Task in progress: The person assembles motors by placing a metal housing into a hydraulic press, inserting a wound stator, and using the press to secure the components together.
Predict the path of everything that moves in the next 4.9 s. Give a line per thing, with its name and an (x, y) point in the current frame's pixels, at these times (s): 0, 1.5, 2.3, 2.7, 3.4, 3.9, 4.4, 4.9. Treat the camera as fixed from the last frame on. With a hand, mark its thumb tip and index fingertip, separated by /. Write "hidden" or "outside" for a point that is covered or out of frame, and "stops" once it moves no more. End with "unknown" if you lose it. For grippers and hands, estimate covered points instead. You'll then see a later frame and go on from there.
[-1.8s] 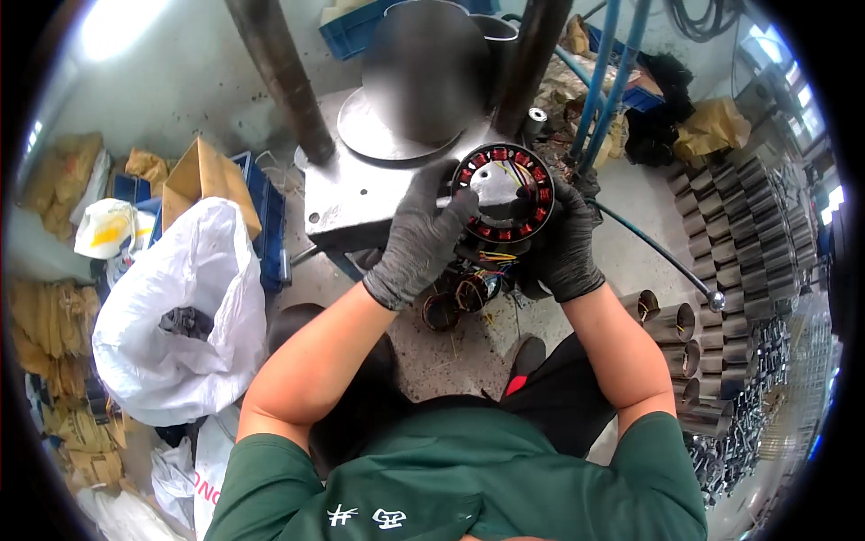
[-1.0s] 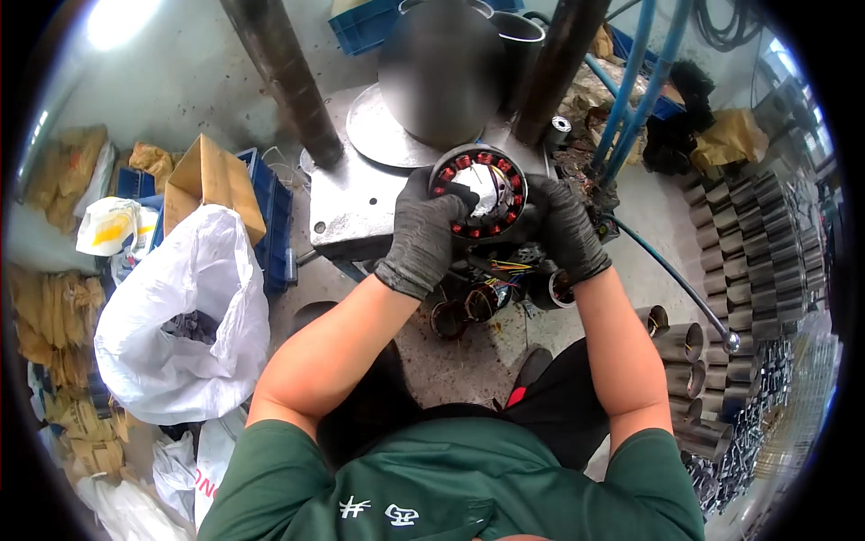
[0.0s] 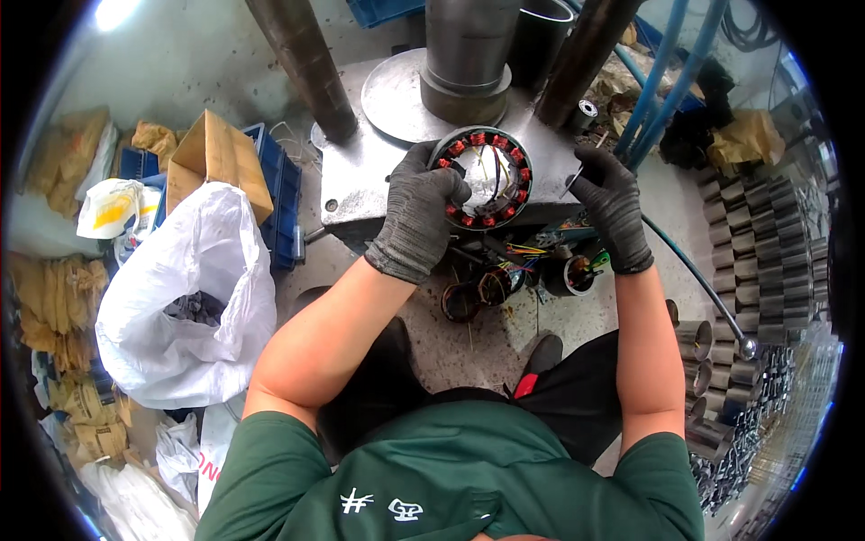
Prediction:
ring-shaped stator with copper windings: (481, 179) (509, 179) (523, 165) (528, 166) (527, 172) (500, 172) (475, 145) (481, 153)
thin metal pick rod: (573, 180) (592, 221) (592, 223) hidden hidden (614, 168) (602, 217) (590, 224)
left hand: (458, 184)/(461, 153) (491, 189)/(480, 137) (513, 203)/(486, 135) (503, 209)/(493, 136) (493, 187)/(486, 134) (482, 186)/(481, 152) (459, 166)/(460, 128) (462, 172)/(463, 135)
right hand: (576, 175)/(575, 154) (561, 204)/(560, 171) (554, 198)/(539, 183) (560, 197)/(542, 182) (569, 186)/(552, 171) (603, 158)/(585, 139) (606, 216)/(593, 198) (580, 219)/(568, 204)

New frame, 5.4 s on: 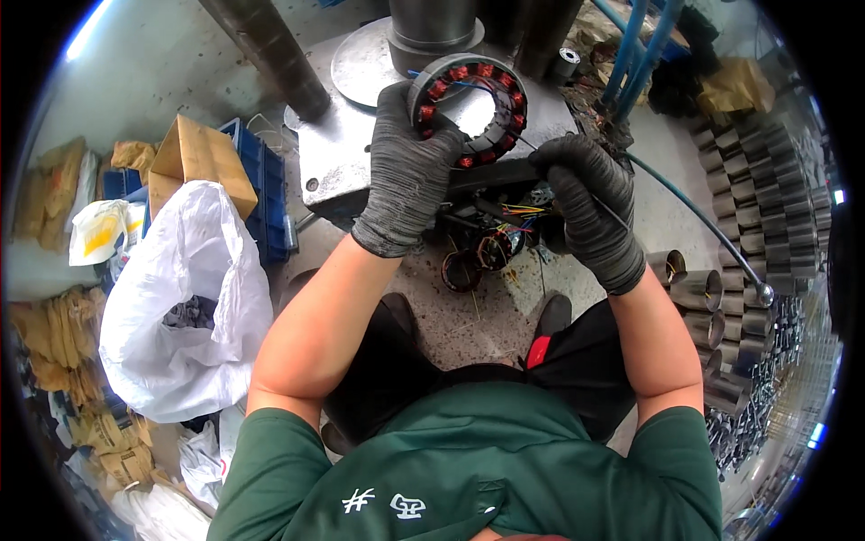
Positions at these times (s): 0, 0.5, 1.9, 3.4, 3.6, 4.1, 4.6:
ring-shaped stator with copper windings: (468, 111) (484, 120) (475, 123) (477, 130) stops
thin metal pick rod: (570, 181) (561, 185) (579, 179) (548, 191) (523, 193) stops
left hand: (452, 131)/(432, 93) (469, 137)/(447, 94) (465, 150)/(453, 110) (474, 139)/(455, 92) (499, 133)/(474, 85) (479, 173)/(476, 96) (475, 160)/(468, 92)
right hand: (555, 169)/(545, 160) (538, 177)/(532, 165) (583, 184)/(563, 162) (525, 181)/(514, 166) (502, 187)/(495, 172) (501, 187)/(491, 170) (488, 196)/(485, 171)

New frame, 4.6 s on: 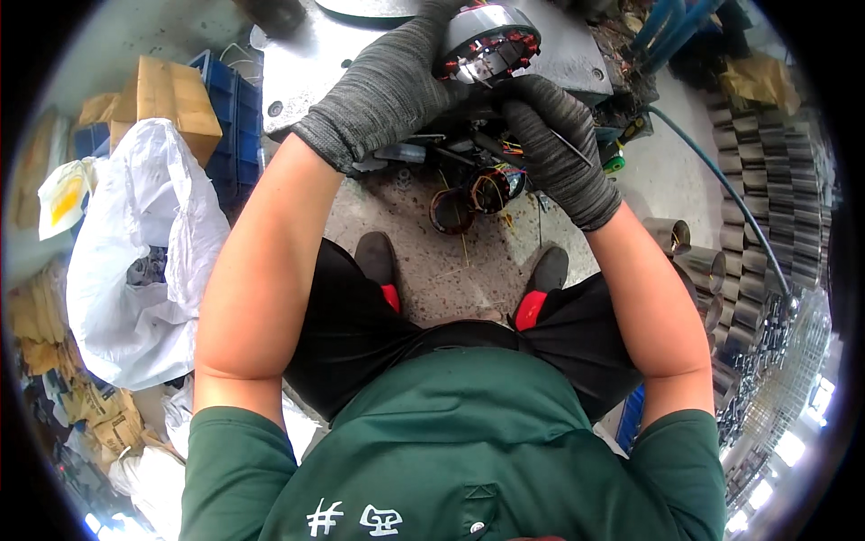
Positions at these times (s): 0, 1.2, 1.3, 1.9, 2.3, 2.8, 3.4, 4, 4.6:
thin metal pick rod: (537, 119) (549, 96) (549, 95) (530, 121) (514, 130) (529, 132) (523, 125) (544, 109) (524, 113)
left hand: (484, 78)/outside (493, 70)/outside (496, 69)/outside (490, 75)/outside (493, 73)/outside (486, 82)/outside (502, 74)/outside (482, 70)/outside (494, 73)/outside
right hand: (495, 127)/(494, 95) (534, 86)/(513, 78) (534, 86)/(513, 78) (514, 116)/(503, 97) (502, 127)/(497, 96) (508, 126)/(498, 105) (497, 126)/(499, 93) (527, 108)/(513, 89) (504, 105)/(496, 83)

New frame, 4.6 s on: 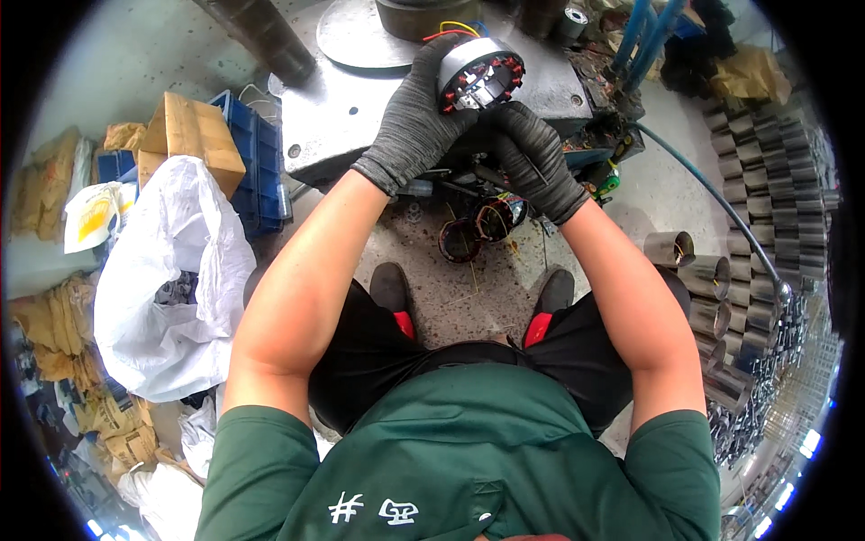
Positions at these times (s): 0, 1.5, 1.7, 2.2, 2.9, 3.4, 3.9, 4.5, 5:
ring-shaped stator with copper windings: (480, 76) (488, 79) (483, 81) (485, 79) (478, 80) (486, 79) (479, 80) (457, 77) (450, 72)
thin metal pick rod: (511, 146) (501, 157) (514, 154) (511, 155) (514, 150) (502, 157) (510, 148) (539, 143) (522, 141)
left hand: (481, 112)/(458, 41) (493, 114)/(463, 46) (489, 116)/(459, 46) (490, 112)/(466, 41) (478, 116)/(454, 41) (484, 113)/(462, 44) (475, 112)/(456, 34) (444, 94)/(431, 47) (448, 86)/(433, 56)
right hand: (492, 140)/(484, 120) (486, 151)/(482, 133) (496, 155)/(487, 138) (490, 153)/(483, 136) (486, 164)/(482, 138) (482, 155)/(476, 135) (492, 152)/(490, 125) (521, 133)/(509, 129) (511, 135)/(496, 128)

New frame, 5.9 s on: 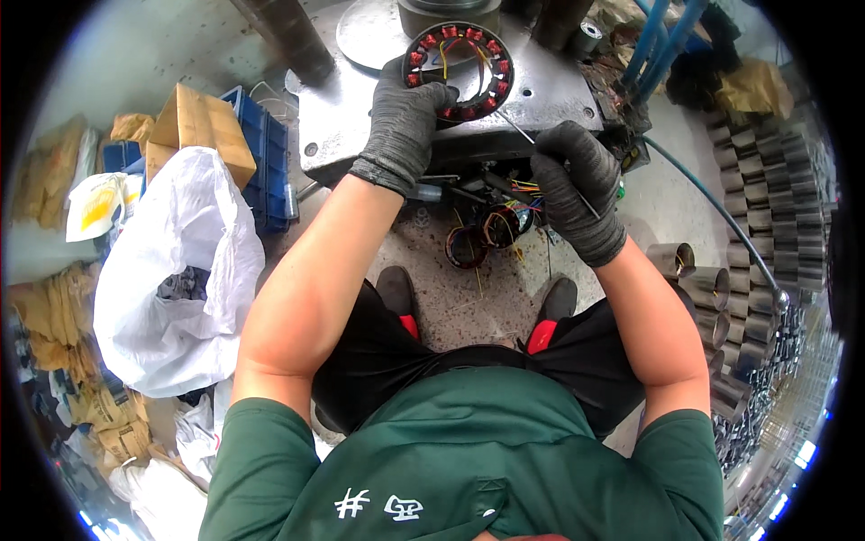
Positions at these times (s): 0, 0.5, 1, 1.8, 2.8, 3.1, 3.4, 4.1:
ring-shaped stator with copper windings: (458, 72) (462, 68) (478, 82) (452, 95) (477, 89) (474, 88) (477, 89) (466, 93)
left hand: (450, 92)/(434, 63) (456, 90)/(424, 60) (449, 97)/(432, 52) (429, 99)/(420, 77) (455, 118)/(452, 49) (451, 120)/(447, 47) (447, 122)/(452, 50) (449, 122)/(438, 55)
right hand: (535, 157)/(541, 148) (527, 158)/(531, 147) (550, 160)/(548, 152) (580, 85)/(579, 71) (612, 197)/(608, 187) (602, 181)/(603, 172) (596, 181)/(595, 173) (667, 262)/(669, 256)

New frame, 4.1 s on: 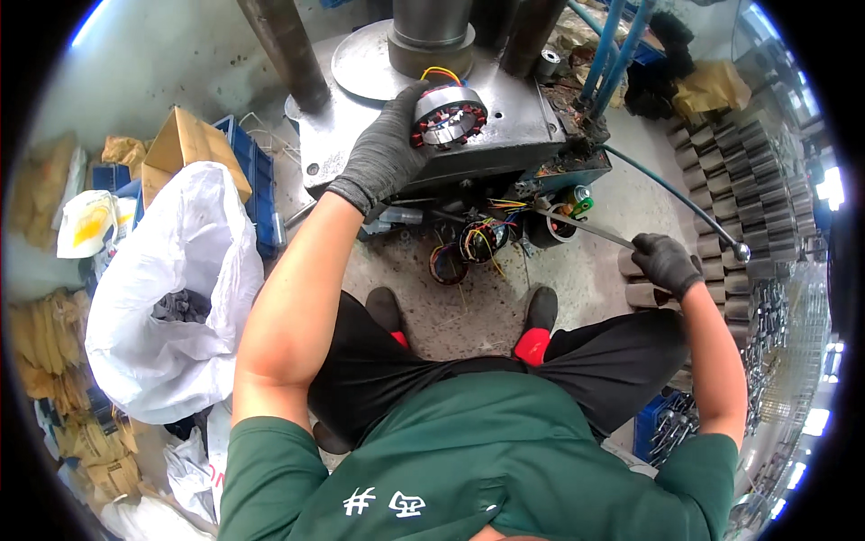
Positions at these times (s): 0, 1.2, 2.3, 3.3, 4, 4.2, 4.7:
flat metal file with dark handle: (611, 237) (495, 182) (476, 174) (481, 201) (490, 185) (496, 205) (507, 189)
left hand: (434, 143)/(424, 86) (441, 151)/(424, 101) (437, 141)/(417, 114) (430, 144)/(406, 110) (439, 139)/(411, 109) (441, 140)/(413, 108) (444, 143)/(421, 108)
right hand: (637, 254)/(639, 248) (506, 210)/(498, 183) (480, 189)/(468, 159) (465, 196)/(458, 168) (470, 185)/(466, 157) (482, 198)/(472, 172) (508, 207)/(498, 178)

